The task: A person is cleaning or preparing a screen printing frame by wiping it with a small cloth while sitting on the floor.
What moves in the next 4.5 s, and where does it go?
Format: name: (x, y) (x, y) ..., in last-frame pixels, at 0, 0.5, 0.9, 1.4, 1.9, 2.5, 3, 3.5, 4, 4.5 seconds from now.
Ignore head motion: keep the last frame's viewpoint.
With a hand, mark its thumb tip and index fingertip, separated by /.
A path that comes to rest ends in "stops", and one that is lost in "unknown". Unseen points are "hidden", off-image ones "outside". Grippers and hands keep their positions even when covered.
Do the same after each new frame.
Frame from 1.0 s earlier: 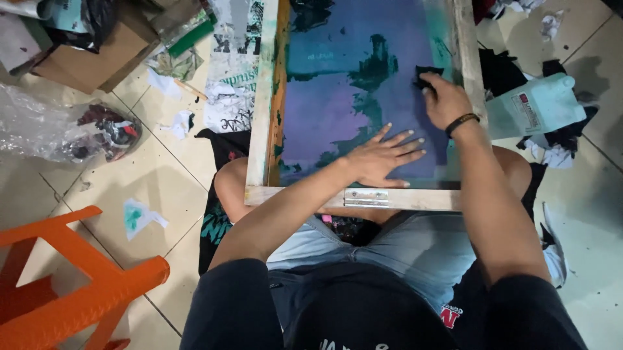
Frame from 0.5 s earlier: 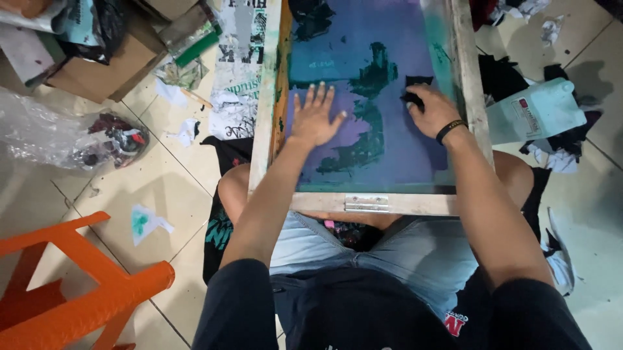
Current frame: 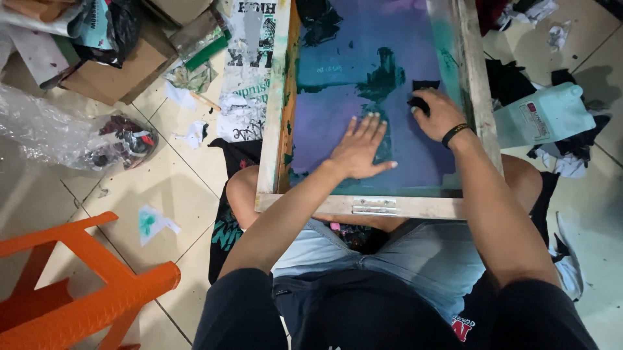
small black cloth: (422, 94) (414, 96) (397, 101) (397, 102) (394, 107) (394, 102) (411, 98) (410, 94) (419, 87) (409, 96)
left hand: (395, 165)/(385, 124) (369, 153)/(362, 119) (371, 155)/(365, 120) (362, 181)/(369, 148) (342, 180)/(345, 148) (360, 157)/(370, 133) (378, 104)/(372, 83) (379, 108)/(373, 88) (405, 161)/(405, 127) (385, 151)/(384, 123)
right hand: (416, 106)/(413, 91) (407, 109)/(404, 95) (393, 119)/(388, 105) (393, 119)/(387, 103) (390, 127)/(383, 109) (393, 116)/(387, 102) (399, 114)/(401, 98) (399, 111)/(397, 95) (418, 96)/(413, 81) (415, 99)/(411, 86)

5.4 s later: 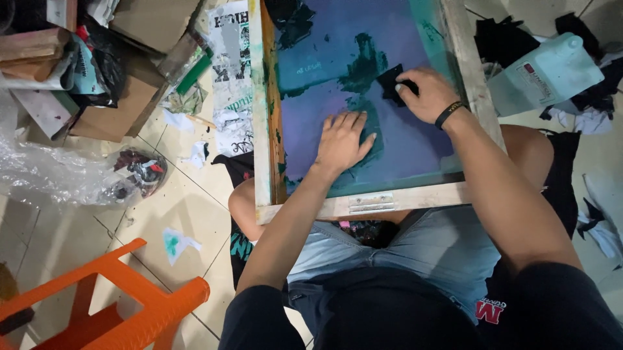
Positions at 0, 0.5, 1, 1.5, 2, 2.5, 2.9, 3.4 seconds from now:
small black cloth: (394, 84) (394, 84) (394, 83) (395, 83) (394, 84) (397, 87) (395, 118) (428, 110)
left hand: (374, 135)/(366, 114) (374, 139)/(367, 116) (358, 132)/(357, 114) (361, 133)/(362, 115) (379, 147)/(370, 113) (383, 141)/(381, 113) (360, 125)/(346, 103) (394, 156)/(394, 123)
right hand: (399, 83)/(397, 75) (398, 83)/(396, 76) (398, 85)/(399, 72) (398, 88)/(397, 76) (398, 97)/(388, 80) (405, 96)/(403, 89) (390, 118)/(392, 105) (429, 116)/(425, 109)

